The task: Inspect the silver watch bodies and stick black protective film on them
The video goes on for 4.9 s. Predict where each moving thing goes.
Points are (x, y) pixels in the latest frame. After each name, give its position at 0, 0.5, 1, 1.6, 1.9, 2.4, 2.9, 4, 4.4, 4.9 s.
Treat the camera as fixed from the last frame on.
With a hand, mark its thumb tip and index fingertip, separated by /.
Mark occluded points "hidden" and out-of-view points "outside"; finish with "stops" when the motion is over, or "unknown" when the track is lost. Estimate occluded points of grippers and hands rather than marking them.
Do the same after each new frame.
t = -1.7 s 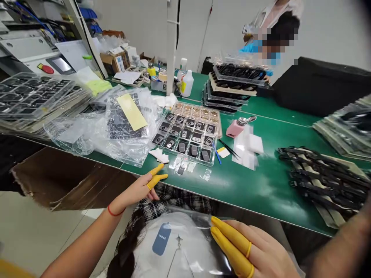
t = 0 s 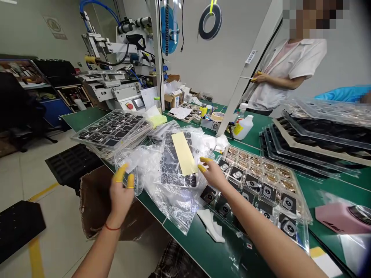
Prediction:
yellow backing paper: (184, 153) (182, 149) (168, 148) (159, 163) (166, 154) (172, 159) (169, 170) stops
sheet of black protective films: (176, 161) (176, 161) (181, 160) (182, 163) (183, 162) (187, 162) (189, 168) (187, 161) stops
left hand: (135, 176)/(130, 166) (193, 174)/(187, 159) (164, 161)/(162, 150) (161, 173)/(156, 161) (163, 175)/(160, 162) (180, 171)/(178, 162) (186, 141)/(188, 142) (185, 140)/(187, 141) (183, 138)/(185, 140) (185, 141)/(186, 141)
right hand: (199, 166)/(199, 158) (191, 152)/(190, 151) (190, 132)/(191, 129) (190, 132)/(190, 132) (190, 132)/(190, 132) (191, 132)/(192, 134) (187, 141)/(190, 143) (195, 131)/(195, 133) (191, 140)/(189, 141) (190, 132)/(189, 132)

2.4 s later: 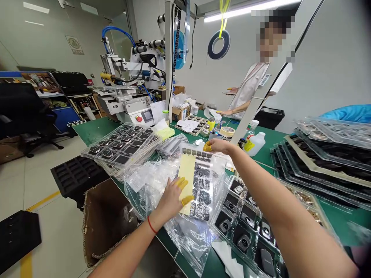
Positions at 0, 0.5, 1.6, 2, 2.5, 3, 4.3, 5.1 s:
yellow backing paper: (185, 182) (183, 196) stops
sheet of black protective films: (198, 182) (201, 189) (199, 182) (200, 181) (198, 183) (200, 180) outside outside
left hand: (193, 195)/(189, 184) (197, 159)/(198, 159) (197, 159)/(198, 160) (194, 156)/(196, 158) (197, 160)/(196, 159) (200, 157)/(199, 158) (252, 212)/(248, 176) outside
right hand: (202, 149)/(204, 152) (198, 160)/(201, 161) (206, 149)/(206, 151) (203, 159)/(200, 160) (201, 151)/(200, 150) (202, 150)/(201, 151) outside unknown

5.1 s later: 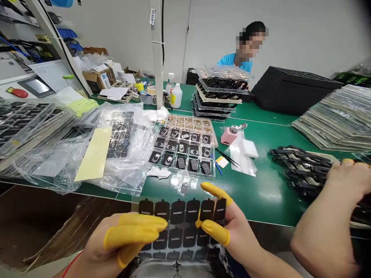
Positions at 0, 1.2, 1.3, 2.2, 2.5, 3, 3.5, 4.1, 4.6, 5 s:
sheet of black protective films: (180, 228) (192, 189) (183, 199) (184, 215) (179, 208) (179, 202) (180, 198) (177, 200) (183, 199) (180, 201)
white wiping cloth: (159, 173) (159, 173) (159, 173) (159, 173) (161, 172) (156, 195) (170, 176) stops
silver watch body: (194, 151) (191, 155) (179, 171) (154, 204) (155, 197) (165, 191) (163, 193) (161, 188) (165, 189) (162, 186)
left hand: (145, 236)/(149, 233) (182, 181)/(182, 173) (179, 181)/(178, 170) (161, 222)/(165, 199) (163, 208)/(162, 192) (172, 209)/(173, 192) (170, 205)/(168, 188) (167, 195)/(167, 185) (172, 200)/(169, 183) (169, 192)/(166, 181)
right hand: (203, 220)/(200, 183) (194, 162)/(192, 161) (185, 179)/(183, 179) (177, 177)/(174, 174) (168, 175)/(167, 177) (167, 195)/(161, 197) (183, 194)/(179, 188) (183, 193)/(181, 194) (182, 188)/(180, 183) (184, 193)/(183, 195)

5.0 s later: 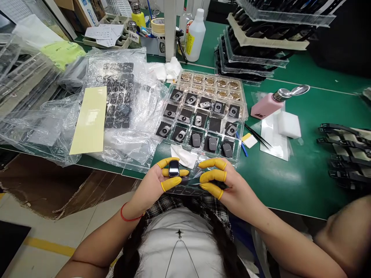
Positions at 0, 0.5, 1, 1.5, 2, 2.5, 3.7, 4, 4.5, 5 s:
sheet of black protective films: (196, 188) (217, 209) (218, 210) (210, 207) (218, 193) (209, 185) (210, 208) (200, 199) (193, 190) (187, 182)
white wiping cloth: (184, 155) (184, 155) (184, 155) (184, 155) (184, 155) (184, 155) (182, 155) (179, 165) (181, 154) (182, 163)
silver watch body: (174, 168) (190, 187) (191, 188) (189, 185) (221, 123) hidden (214, 123) stops
silver watch body: (199, 120) (199, 120) (199, 120) (199, 120) (199, 120) (202, 120) (181, 194) (180, 181) (183, 181) (168, 170)
left hand: (183, 178)/(178, 161) (197, 203)/(198, 173) (197, 203)/(197, 171) (196, 199)/(196, 173) (198, 186)/(192, 160) (189, 176)/(190, 164) (186, 211)/(188, 186) (187, 194)/(185, 176) (190, 194)/(189, 178) (179, 179)/(169, 160)
right hand: (204, 182)/(203, 185) (191, 177)/(194, 182) (192, 178)/(195, 184) (192, 179)/(190, 169) (221, 118)/(217, 121) (199, 119)/(198, 116) (192, 163)/(188, 158) (187, 174)/(185, 177) (186, 169)/(183, 172) (191, 176)/(186, 166)

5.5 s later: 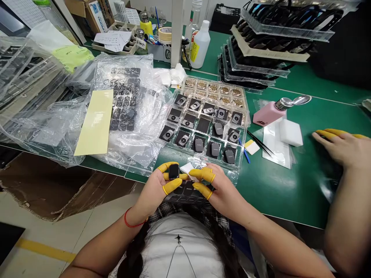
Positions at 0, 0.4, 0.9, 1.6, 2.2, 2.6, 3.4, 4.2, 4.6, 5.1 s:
sheet of black protective films: (190, 193) (193, 190) (187, 190) hidden hidden hidden (203, 188) (200, 197) (195, 187) (200, 201)
silver watch body: (173, 171) (171, 170) (172, 170) (189, 189) (188, 190) (187, 187) (203, 125) stops
silver watch body: (188, 122) (188, 122) (188, 122) (188, 122) (188, 122) (188, 122) (188, 122) (188, 122) (189, 147) (190, 182)
left hand: (184, 178)/(178, 164) (181, 177)/(174, 163) (182, 175)/(176, 163) (195, 203)/(197, 180) (196, 203)/(196, 182) (195, 200)/(194, 176) (178, 175)/(169, 153) (183, 191)/(194, 184) (181, 174)/(183, 158) (197, 198)/(191, 162)
right hand: (195, 182)/(189, 180) (193, 174)/(188, 165) (193, 183)/(189, 185) (186, 176)/(190, 181) (186, 177)/(189, 184) (190, 179)/(187, 169) (204, 122)/(202, 119) (188, 125)/(185, 122) (187, 150)/(182, 149) (193, 177)/(187, 177)

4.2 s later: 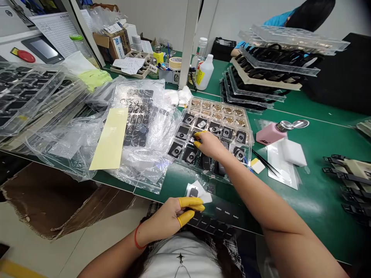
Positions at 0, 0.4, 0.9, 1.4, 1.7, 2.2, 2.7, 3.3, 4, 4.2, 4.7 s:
sheet of black protective films: (212, 219) (206, 207) (212, 223) (220, 242) (226, 255) (219, 239) (213, 225) (207, 212) (209, 218) (214, 229) hidden
white wiping cloth: (199, 192) (199, 192) (199, 192) (199, 192) (199, 192) (194, 208) (196, 182) (193, 178) stops
silver watch body: (196, 139) (199, 165) (201, 202) (202, 207) (202, 235) (199, 221) (196, 209) (183, 195) (184, 193) (201, 210) (202, 212)
left hand: (194, 211)/(204, 204) (192, 192)/(192, 175) (209, 220)/(201, 180) (213, 225)/(210, 196) (205, 260)/(210, 224) (198, 222)/(194, 196) (202, 222)/(198, 199) (189, 205)/(185, 187) (192, 206)/(187, 186) (206, 226)/(203, 196) (207, 229)/(205, 197)
right hand: (196, 142)/(193, 139) (197, 168)/(192, 166) (203, 196)/(197, 196) (205, 214)/(206, 222) (213, 196)/(214, 199) (201, 206)/(200, 208) (202, 189)/(200, 189) (219, 203)/(215, 200) (225, 201)/(222, 203) (207, 198)/(209, 202) (201, 200)/(203, 206)

